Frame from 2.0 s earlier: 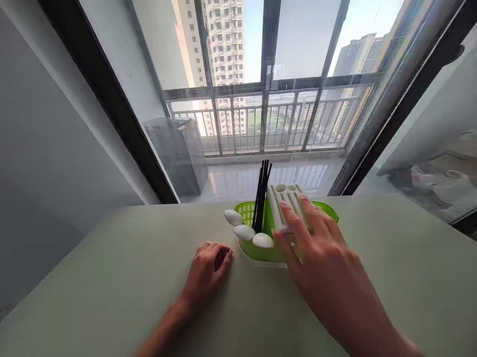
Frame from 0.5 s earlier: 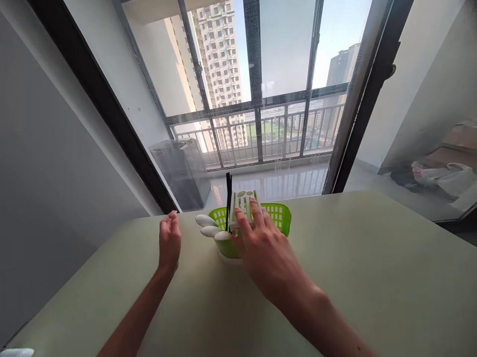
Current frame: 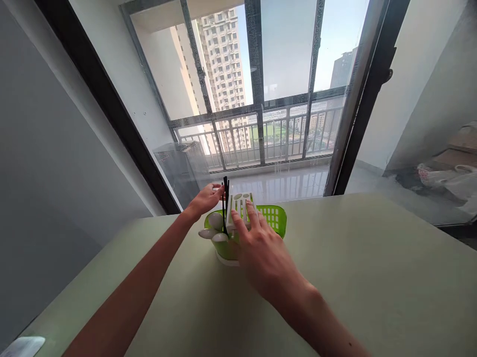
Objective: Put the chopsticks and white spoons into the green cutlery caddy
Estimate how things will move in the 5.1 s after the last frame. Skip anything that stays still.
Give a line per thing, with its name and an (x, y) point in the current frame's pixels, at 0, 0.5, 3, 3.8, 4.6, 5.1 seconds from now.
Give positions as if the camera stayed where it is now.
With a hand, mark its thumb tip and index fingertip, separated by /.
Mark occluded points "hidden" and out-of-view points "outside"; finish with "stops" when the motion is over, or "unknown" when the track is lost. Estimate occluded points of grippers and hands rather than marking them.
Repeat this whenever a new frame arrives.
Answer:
bunch of black chopsticks: (225, 208) (223, 206) (127, 328) (131, 299) stops
bunch of white spoons: (214, 231) (214, 231) (214, 231) (218, 240) (217, 233) (213, 229)
left hand: (230, 184)/(225, 188) (233, 187)/(231, 191) (153, 287)/(158, 271) (234, 249)/(230, 233) (228, 233)/(224, 232) (215, 217)/(214, 223)
right hand: (236, 238)/(234, 212) (238, 241)/(234, 213) (240, 318)/(239, 329) (243, 317)/(237, 327) (246, 316)/(236, 322) (246, 318)/(235, 321)

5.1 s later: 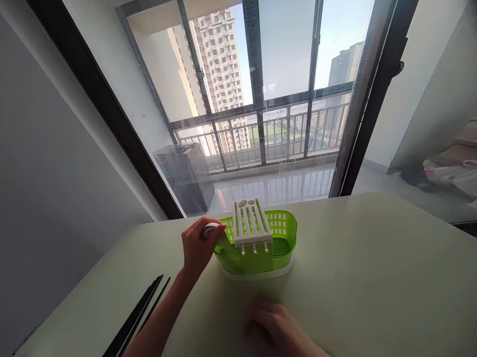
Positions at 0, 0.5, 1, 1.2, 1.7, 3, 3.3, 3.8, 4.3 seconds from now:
bunch of white spoons: (220, 237) (197, 230) (166, 287) (148, 319) (165, 327) (169, 334) (169, 334) (168, 339) (168, 339)
left hand: (221, 223)/(220, 230) (175, 202)/(183, 213) unknown
right hand: (258, 334)/(247, 338) (259, 334)/(248, 340) (261, 334)/(252, 342) stops

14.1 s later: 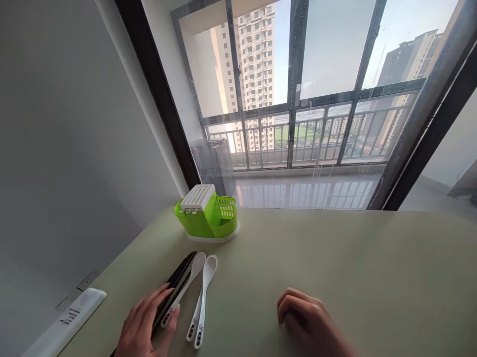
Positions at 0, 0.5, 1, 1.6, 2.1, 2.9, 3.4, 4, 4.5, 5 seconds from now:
bunch of black chopsticks: (165, 295) (165, 295) (165, 295) (166, 305) (163, 312) (166, 309) (160, 299) (186, 321) (254, 326) (271, 338)
left hand: (176, 314)/(172, 291) (163, 329)/(151, 299) (162, 336)/(152, 307) (159, 341)/(154, 315) (152, 345)/(150, 322) (150, 337)/(150, 327) (138, 332)/(152, 312) outside/(194, 338) outside/(250, 328) outside/(263, 331)
right hand: (291, 315)/(284, 328) (296, 308)/(292, 321) (299, 308)/(296, 318) (308, 326)/(302, 331) (308, 326)/(302, 332) (307, 325)/(301, 331) (308, 323)/(300, 329) (306, 318)/(298, 315) (301, 320)/(293, 293) (293, 322)/(283, 289)

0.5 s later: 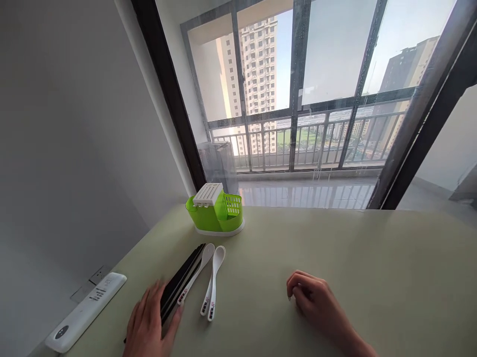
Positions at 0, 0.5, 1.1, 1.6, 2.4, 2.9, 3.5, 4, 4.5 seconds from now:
bunch of black chopsticks: (173, 287) (173, 287) (177, 291) (175, 296) (177, 294) (172, 285) (198, 300) (258, 307) (273, 318)
left hand: (177, 308)/(166, 282) (176, 313)/(167, 289) (174, 317)/(169, 296) (168, 319)/(166, 302) (166, 314)/(164, 306) (155, 310)/(166, 295) (195, 324)/(206, 313) (253, 331)/(254, 309) (266, 351)/(266, 312)
right hand: (296, 290)/(291, 301) (298, 290)/(296, 299) (306, 305)/(300, 311) (306, 305)/(301, 311) (305, 304)/(300, 310) (306, 303)/(299, 309) (304, 299)/(298, 298) (300, 300)/(293, 279) (293, 303)/(284, 275)

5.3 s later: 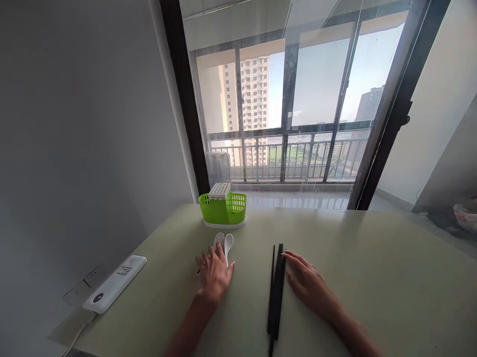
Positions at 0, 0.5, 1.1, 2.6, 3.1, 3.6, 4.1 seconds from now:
green cutlery caddy: (223, 207) (223, 207) (223, 207) (224, 207) (262, 212) (300, 220) (302, 223)
bunch of white spoons: (223, 252) (226, 254) (295, 266) (308, 301) stops
left hand: (229, 261)/(219, 245) (224, 260)/(225, 254) (293, 277)/(292, 264) (240, 199)/(232, 192) (284, 209)/(275, 196) (333, 219)/(319, 206) (272, 212)/(268, 200)
right hand: (291, 274)/(282, 255) (293, 274)/(283, 256) (301, 254)/(299, 244) (302, 259)/(294, 258) stops

